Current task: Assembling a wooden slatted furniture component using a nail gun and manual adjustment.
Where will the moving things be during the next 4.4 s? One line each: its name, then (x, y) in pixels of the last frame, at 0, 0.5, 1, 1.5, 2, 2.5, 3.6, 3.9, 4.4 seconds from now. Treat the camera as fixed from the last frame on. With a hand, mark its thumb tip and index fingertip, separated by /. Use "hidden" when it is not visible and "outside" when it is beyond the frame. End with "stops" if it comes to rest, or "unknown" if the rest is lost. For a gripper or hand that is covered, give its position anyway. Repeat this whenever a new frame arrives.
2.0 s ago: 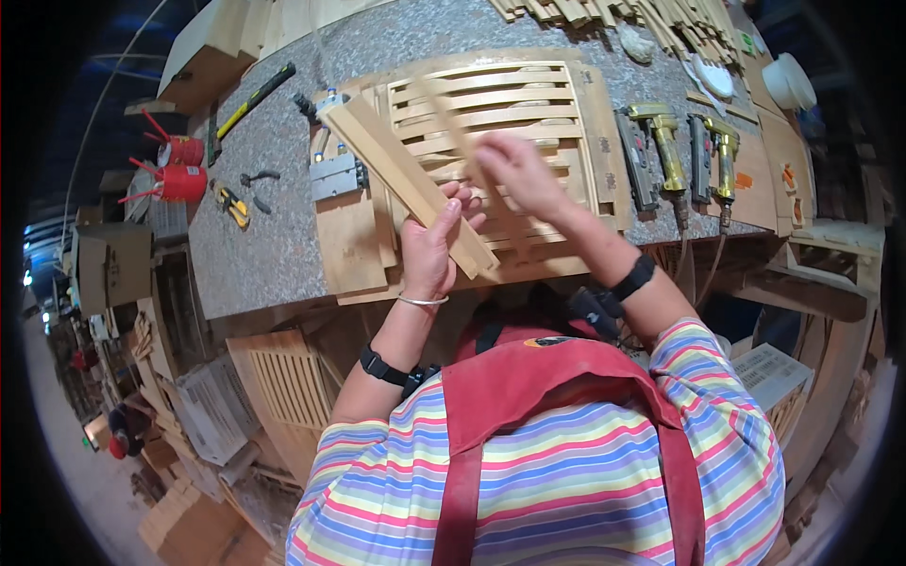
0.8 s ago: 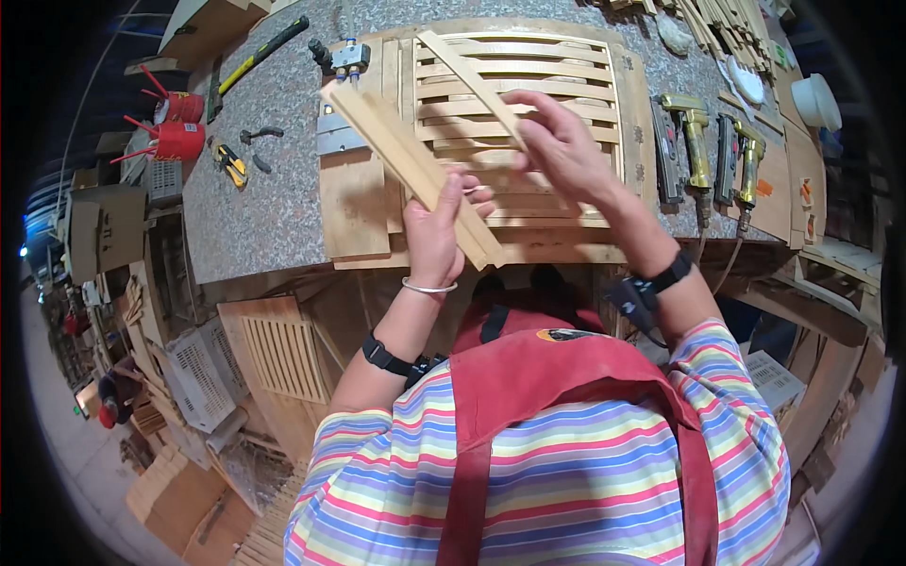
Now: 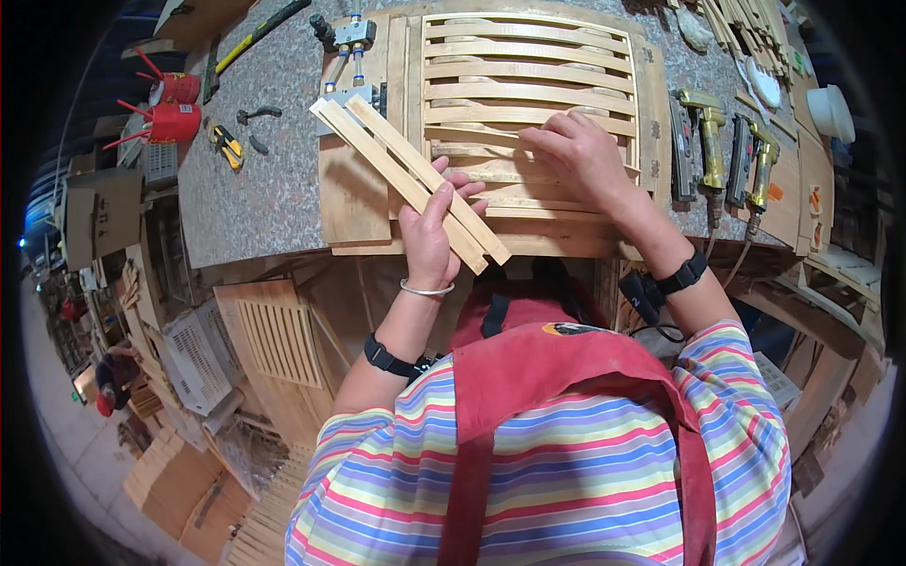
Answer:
flat wooden slat: (430, 178) (432, 179) (461, 173) (494, 156) (517, 152) (503, 132) (538, 152) (751, 286) (691, 336)
flat wooden slat: (408, 184) (408, 185) (427, 171) (429, 149) (461, 151) (431, 167) (370, 172) (434, 132) (511, 110)
flat wooden slat: (399, 190) (400, 190) (421, 175) (423, 153) (452, 154) (426, 171) (365, 174) (423, 136) (493, 110)
left hand: (447, 183)/(442, 160) (449, 186)/(445, 161) (474, 188)/(482, 167) (485, 186)/(505, 180) (525, 200)/(515, 196) (488, 186)/(489, 177) (415, 168)/(420, 140) (432, 129)/(457, 100) (514, 123)/(523, 88)
right hand: (542, 148)/(530, 137) (539, 150)/(526, 141) (492, 156)/(487, 146) (502, 128)/(495, 151) (534, 117)/(485, 126) (518, 151)/(512, 128) (564, 177)/(561, 146) (751, 279)/(756, 264) (697, 331)/(700, 319)

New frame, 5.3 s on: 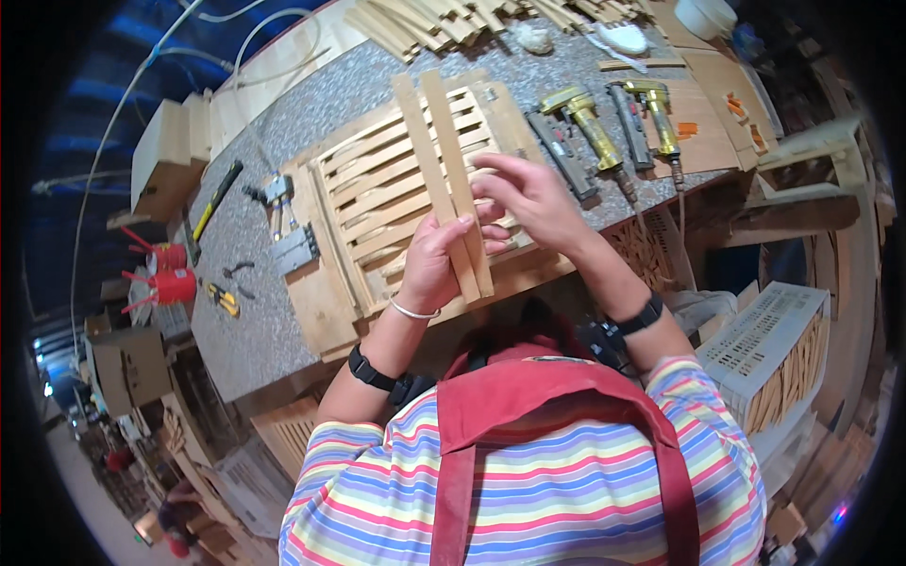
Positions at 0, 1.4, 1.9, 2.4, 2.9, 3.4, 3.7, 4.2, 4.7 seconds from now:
yellow nail gun: (655, 116) (655, 116) (655, 116) (655, 116) (655, 116) (655, 116) (655, 116) (652, 111) (611, 76)
flat wooden slat: (459, 184) (442, 237) (437, 239) (437, 239) (437, 239) hidden hidden hidden hidden
flat wooden slat: (436, 188) (347, 278) (433, 239) (448, 257) (450, 264) hidden hidden hidden hidden
left hand: (466, 214)/(480, 189) (373, 292)/(383, 274) (461, 303)/(459, 287) (433, 301)/(428, 270) (430, 299)/(421, 268) (276, 193)/(250, 178) (288, 195)/(260, 184) (453, 89)/(440, 60) (448, 80)/(452, 81)
right hand: (487, 179)/(473, 168) (437, 249)/(426, 243) (452, 250)/(423, 237) (443, 271)/(429, 262) (454, 282)/(439, 266) (386, 169)/(399, 119) (431, 129)/(452, 89) (651, 121)/(662, 114) (613, 92)/(606, 87)

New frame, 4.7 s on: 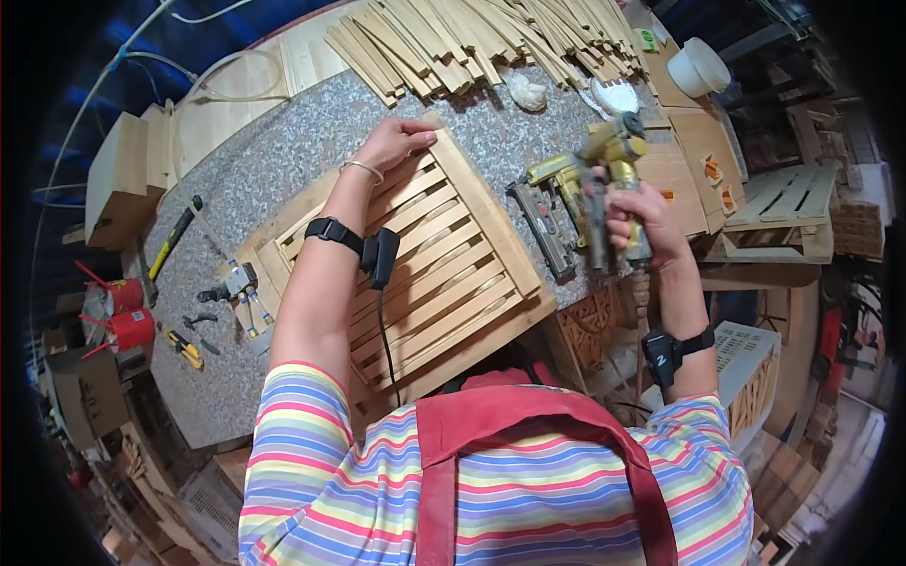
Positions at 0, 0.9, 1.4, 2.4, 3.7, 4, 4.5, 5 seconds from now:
yellow nail gun: (620, 177) (446, 172) (463, 190) (488, 227) (548, 306) (553, 310) (372, 254) (293, 263)
left hand: (434, 134)/(436, 132) (452, 133)/(448, 126) (456, 130)/(456, 127) (450, 128)/(449, 125) (438, 123)/(439, 119) (448, 124)/(451, 125) (361, 353)/(334, 330) (394, 393)/(368, 364)
right hand: (616, 190)/(607, 178) (450, 199)/(451, 188) (473, 223)/(467, 204) (501, 267)/(494, 248) (552, 347)/(551, 308) (558, 348)/(552, 304) (397, 296)/(383, 277) (309, 282)/(308, 275)

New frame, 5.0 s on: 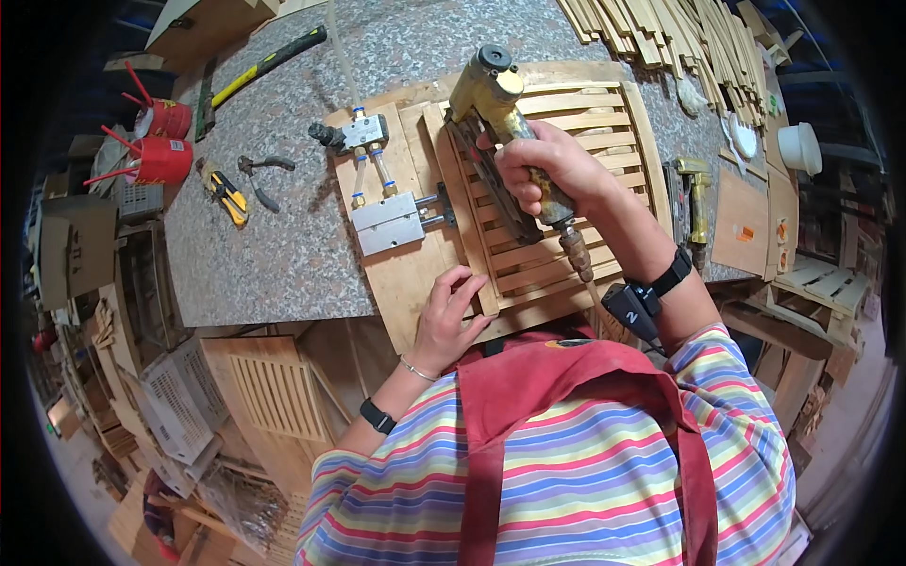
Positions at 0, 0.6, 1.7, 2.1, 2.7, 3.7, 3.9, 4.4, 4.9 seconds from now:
slatted wooden panel: (552, 195) (552, 195) (552, 195) (552, 195) (552, 195) (552, 195) (552, 195) (552, 195) (589, 191)
yellow nail gun: (510, 127) (523, 157) (551, 264) (566, 287) (555, 308) (739, 260) (729, 230) (731, 221) (731, 221)
hinged wooden jig flap: (648, 153) (648, 153) (648, 153) (648, 153) (648, 153) (648, 153) (648, 153) (653, 197) (650, 201)
left hand: (490, 318)/(483, 278) (486, 317)/(476, 275) (480, 307)/(467, 265) (467, 304)/(462, 268) (463, 302)/(459, 267) (548, 292)/(561, 264) (542, 284)/(548, 273) (543, 291)/(546, 283) (558, 305)/(562, 294)
right hand: (503, 158)/(487, 152) (520, 192)/(504, 184) (549, 299)/(535, 287) (570, 329)/(548, 313) (562, 346)/(544, 329) (740, 255)/(737, 254) (727, 232)/(733, 230) (645, 111)/(645, 81) (633, 93)/(633, 89)

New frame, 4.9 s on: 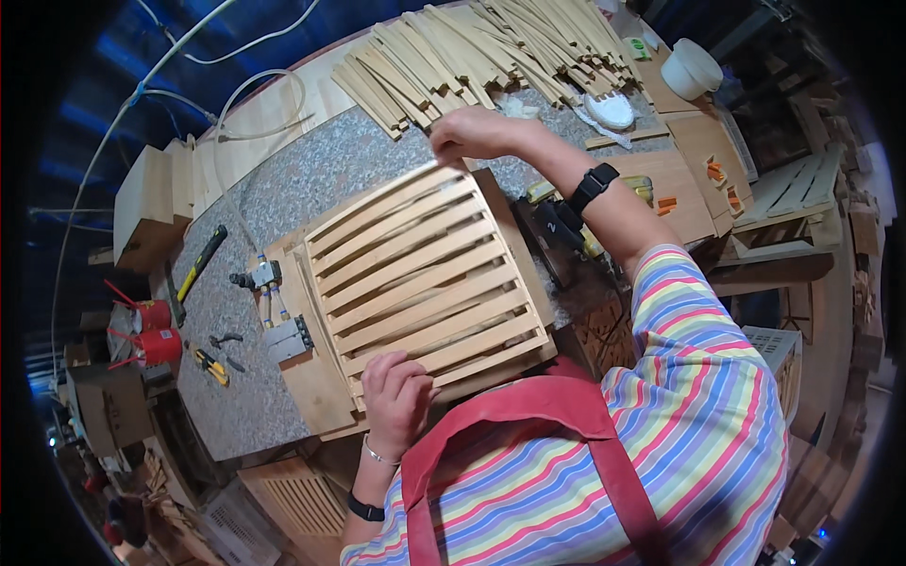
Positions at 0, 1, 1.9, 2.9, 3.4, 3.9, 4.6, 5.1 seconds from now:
slatted wooden panel: (425, 283) (436, 283) (433, 279) (261, 440) (313, 505) (307, 506) stops
left hand: (435, 389)/(426, 382) (502, 360)/(491, 300) (511, 350)/(504, 298) (352, 448)/(307, 435) (338, 483)/(311, 490) (310, 482)/(292, 486) (770, 360)/(737, 300) unknown
right hand: (447, 161)/(449, 155) (473, 173)/(470, 160) (337, 215)/(328, 203) (562, 149)/(557, 133) (523, 249)/(508, 236) (539, 270)/(535, 251) (576, 98)/(570, 93) (554, 63)/(553, 56)

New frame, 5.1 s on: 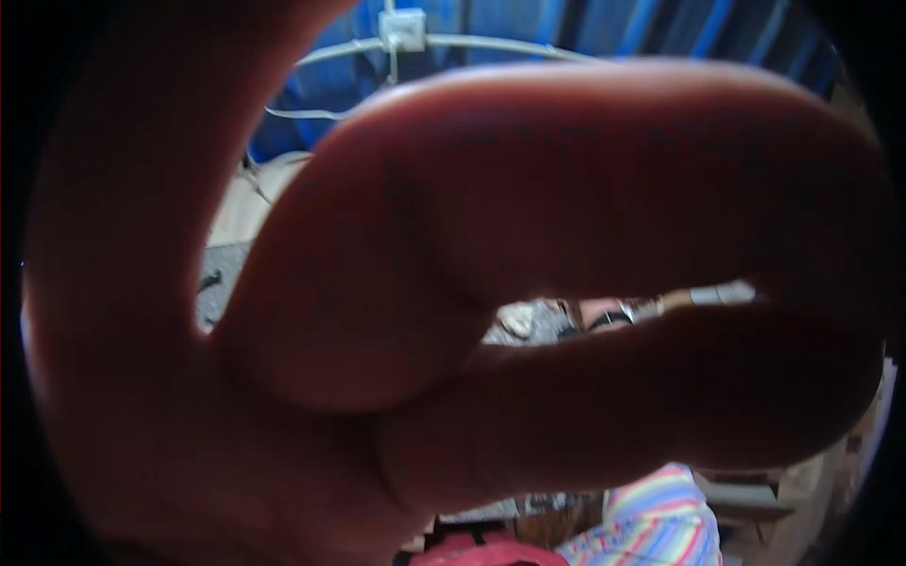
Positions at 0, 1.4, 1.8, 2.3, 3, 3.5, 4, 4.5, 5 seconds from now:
grooved wooden side rail: hidden (439, 283) (477, 307) (630, 265) (505, 357) (436, 449) (416, 432) (423, 425) (425, 420)
grooved wooden side rail: hidden (428, 292) (471, 311) (625, 263) (497, 356) (261, 409) (220, 421) (253, 411) (267, 409)
right hand: (565, 231)/(568, 223) (462, 350)/(464, 329) (464, 352)/(465, 325) (618, 277)/(620, 275) (498, 351)/(494, 365) (425, 447)/(426, 441) (403, 424)/(421, 407) (411, 419)/(421, 398) (414, 414)/(423, 393)

